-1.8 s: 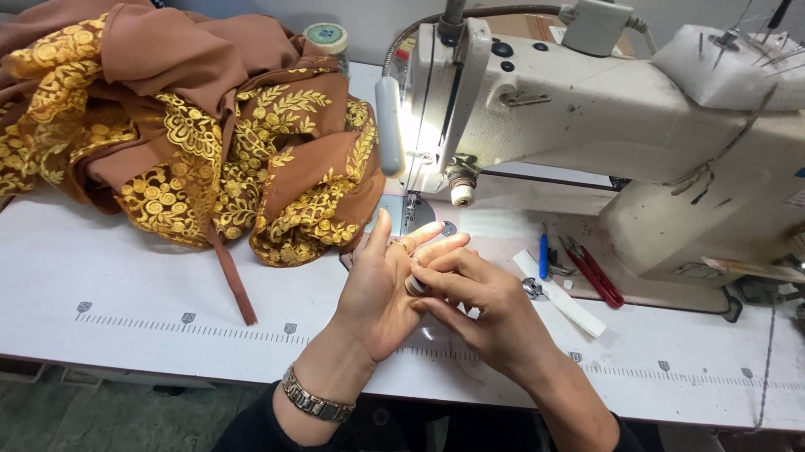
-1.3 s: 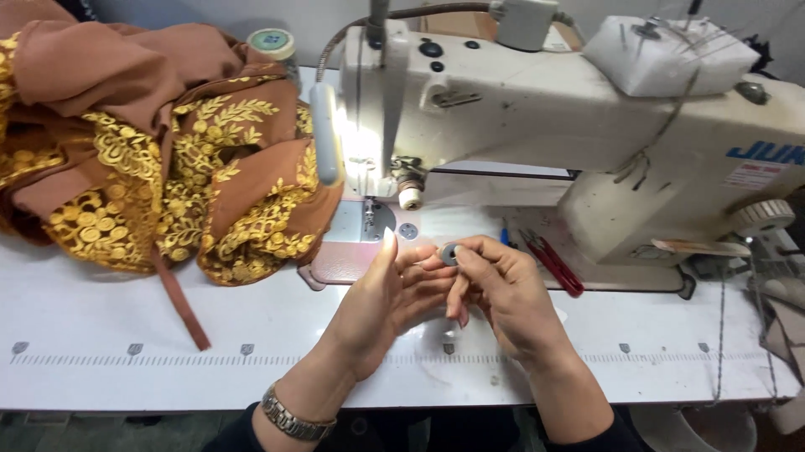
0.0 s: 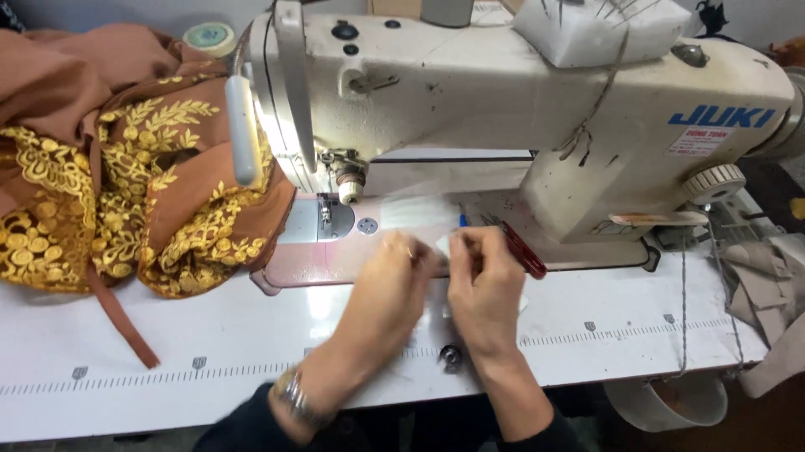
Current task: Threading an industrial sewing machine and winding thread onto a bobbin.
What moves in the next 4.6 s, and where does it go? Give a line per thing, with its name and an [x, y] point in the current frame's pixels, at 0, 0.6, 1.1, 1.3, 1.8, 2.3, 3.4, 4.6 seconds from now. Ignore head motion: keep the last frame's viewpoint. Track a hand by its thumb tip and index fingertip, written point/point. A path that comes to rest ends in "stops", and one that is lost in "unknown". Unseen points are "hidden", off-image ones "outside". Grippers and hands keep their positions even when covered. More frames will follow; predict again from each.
small metal bobbin: hidden [441, 240] [361, 212] [355, 219] [377, 218] [374, 222] [362, 266] [351, 252]
metal bobbin case: [450, 359] [392, 291] [346, 237] [348, 226] [336, 218] [342, 225] [343, 221] [337, 224]
blue-handled seam ripper: [463, 220] [463, 220] [463, 220] [463, 220] [463, 220] [463, 220] [463, 220] [382, 226]
left hand: [443, 269]/[441, 268] [409, 280]/[401, 286] [344, 229]/[363, 226] [343, 223]/[362, 218] [334, 232]/[357, 200] [336, 232]/[356, 212] [330, 224]/[349, 211] [338, 232]/[357, 205]
right hand: [458, 238]/[459, 240] [445, 240]/[442, 240] [363, 209]/[360, 214] [358, 215]/[353, 222] [381, 223]/[381, 223] [376, 225]/[378, 225] [363, 256]/[371, 250] [375, 227]/[361, 220]

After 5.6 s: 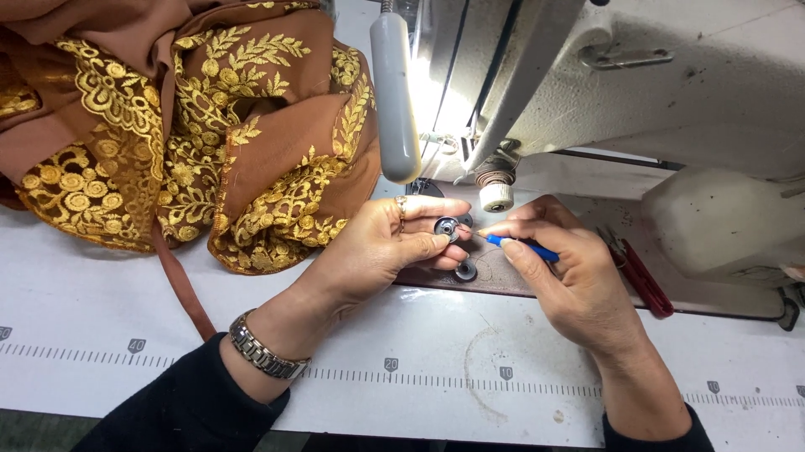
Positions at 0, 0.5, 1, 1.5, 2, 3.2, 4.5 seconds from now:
small metal bobbin: [465, 270] [465, 270] [465, 270] [465, 270] [465, 270] [465, 270] [473, 246]
blue-handled seam ripper: [519, 246] [520, 245] [517, 247] [518, 245] [518, 244] [544, 228] [569, 254]
right hand: [509, 244]/[490, 231] [503, 242]/[485, 232] [498, 242]/[482, 234] [501, 240]/[483, 233] [501, 241]/[487, 236] [529, 224]/[525, 212] [465, 263]/[473, 237]

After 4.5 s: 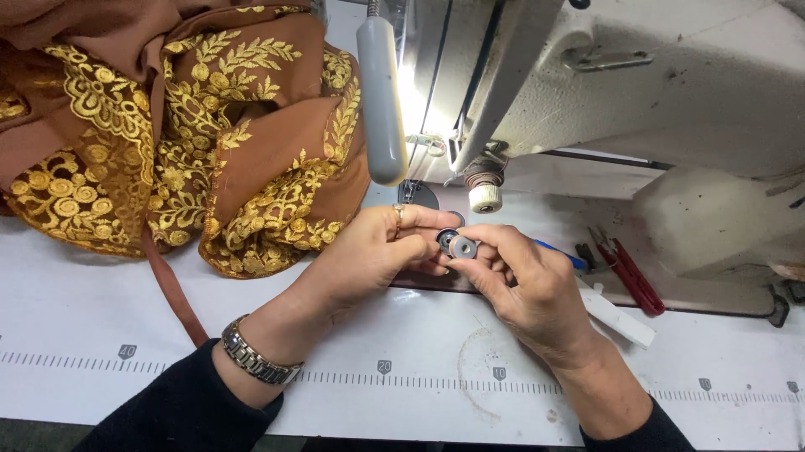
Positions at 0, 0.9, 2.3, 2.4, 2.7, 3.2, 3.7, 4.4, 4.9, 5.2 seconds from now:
small metal bobbin: [463, 247] [452, 239] [447, 241] [450, 244] [453, 252] [458, 269] [456, 265] [456, 260] [453, 254] [458, 259]
metal bobbin case: [447, 240] [453, 236] [450, 241] [451, 244] [454, 253] [460, 270] [458, 266] [458, 260] [454, 255] [460, 260]
left hand: [431, 243]/[460, 224] [450, 246]/[452, 220] [451, 252]/[455, 226] [453, 255]/[454, 227] [460, 260]/[467, 238] [462, 261]/[477, 252] [458, 253]/[475, 255] [461, 271]/[464, 247] [460, 269]/[469, 235] [464, 267]/[471, 244]
right hand: [456, 264]/[463, 238] [448, 277]/[449, 269] [483, 271]/[478, 278] [480, 270]/[477, 278] [483, 263]/[480, 273] [476, 256]/[471, 261] [485, 249]/[482, 252] [513, 228]/[505, 233] [519, 226]/[512, 230] [522, 223]/[512, 228]

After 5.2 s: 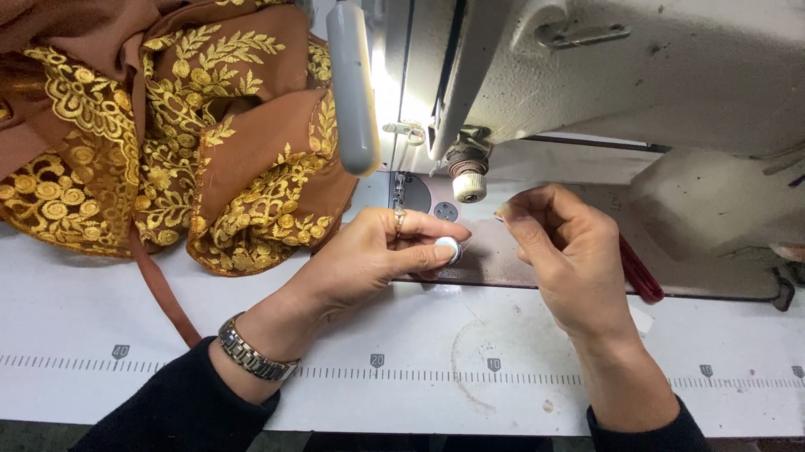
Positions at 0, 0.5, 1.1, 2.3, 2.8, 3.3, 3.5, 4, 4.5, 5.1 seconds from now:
small metal bobbin: [447, 249] [458, 263] [455, 267] [466, 272] hidden hidden hidden hidden hidden hidden
metal bobbin case: [449, 250] [461, 264] [457, 267] [468, 268] [469, 279] [459, 281] [464, 278] [464, 279] [467, 288] [466, 297]
left hand: [452, 257]/[461, 234] [463, 270]/[468, 221] [459, 269]/[476, 245] [466, 295]/[480, 257] [469, 312]/[482, 260] [468, 316]/[483, 262] [470, 314]/[485, 267] [470, 310]/[494, 267] [472, 326]/[489, 274] [476, 331]/[504, 295]
right hand: [510, 211]/[500, 215] [490, 235]/[485, 250] [518, 241]/[509, 242] [509, 247]/[497, 266] [518, 244]/[504, 262] [525, 248]/[509, 261] [530, 243]/[511, 255] [535, 242]/[515, 258] [545, 246]/[525, 258] [548, 245]/[525, 265]

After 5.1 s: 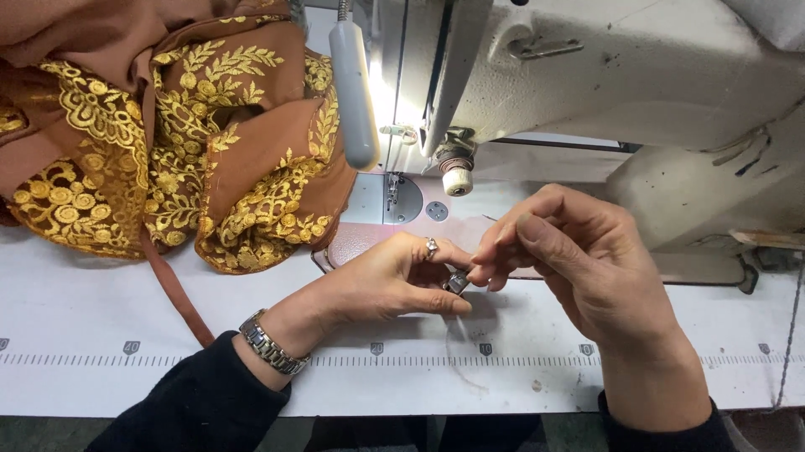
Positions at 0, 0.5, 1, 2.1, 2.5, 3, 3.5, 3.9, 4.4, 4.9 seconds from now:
small metal bobbin: hidden hidden hidden hidden [439, 273] [435, 249] [460, 253] hidden hidden hidden
metal bobbin case: [457, 281] [468, 276] [461, 276] [455, 282] [443, 275] [437, 250] [460, 253] [454, 252] [457, 266] [454, 263]
left hand: [467, 311]/[491, 279] [466, 309]/[498, 256] [467, 306]/[486, 271] [462, 307]/[490, 280] [459, 301]/[474, 278] [441, 250]/[455, 230] [448, 260]/[464, 231] [460, 272]/[469, 232] [467, 281]/[477, 249] [466, 285]/[476, 249]
right hand: [524, 224]/[506, 244] [559, 217]/[533, 241] [554, 216]/[531, 237] [564, 213]/[540, 239] [613, 188]/[595, 213] [473, 263]/[461, 250] [470, 252]/[467, 242] [472, 250]/[456, 245] [466, 264]/[449, 253] [469, 266]/[451, 248]

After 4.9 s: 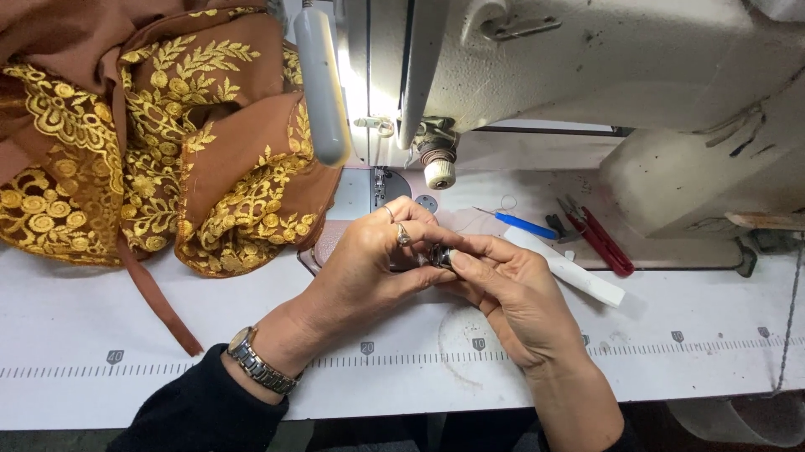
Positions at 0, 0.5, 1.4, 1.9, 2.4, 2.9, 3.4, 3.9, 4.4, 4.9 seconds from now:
small metal bobbin: hidden hidden hidden hidden hidden [509, 267] [494, 265] [566, 282] [607, 276] [568, 229]
metal bobbin case: [441, 256] [447, 261] [440, 257] [443, 257] [444, 252] [447, 252] [432, 245] [420, 231] [423, 234] [418, 227]
blue-handled seam ripper: [525, 225] [525, 225] [525, 225] [525, 225] [525, 225] [525, 225] [525, 225] [525, 225] [525, 225] [516, 207]
left hand: [453, 278]/[462, 241] [453, 283]/[468, 240] [441, 269]/[452, 243] [448, 274]/[457, 246] [440, 261]/[459, 238] [438, 248]/[453, 233] [432, 248]/[430, 234] [421, 233]/[416, 223] [422, 234]/[419, 227] [417, 227]/[418, 219]
right hand: [457, 259]/[439, 241] [460, 260]/[436, 250] [525, 269]/[513, 227] [527, 272]/[510, 252] [511, 252]/[484, 237] [462, 242]/[458, 272] [457, 246]/[445, 247] [517, 271]/[515, 273] [560, 248]/[555, 248] [527, 229]/[533, 221]

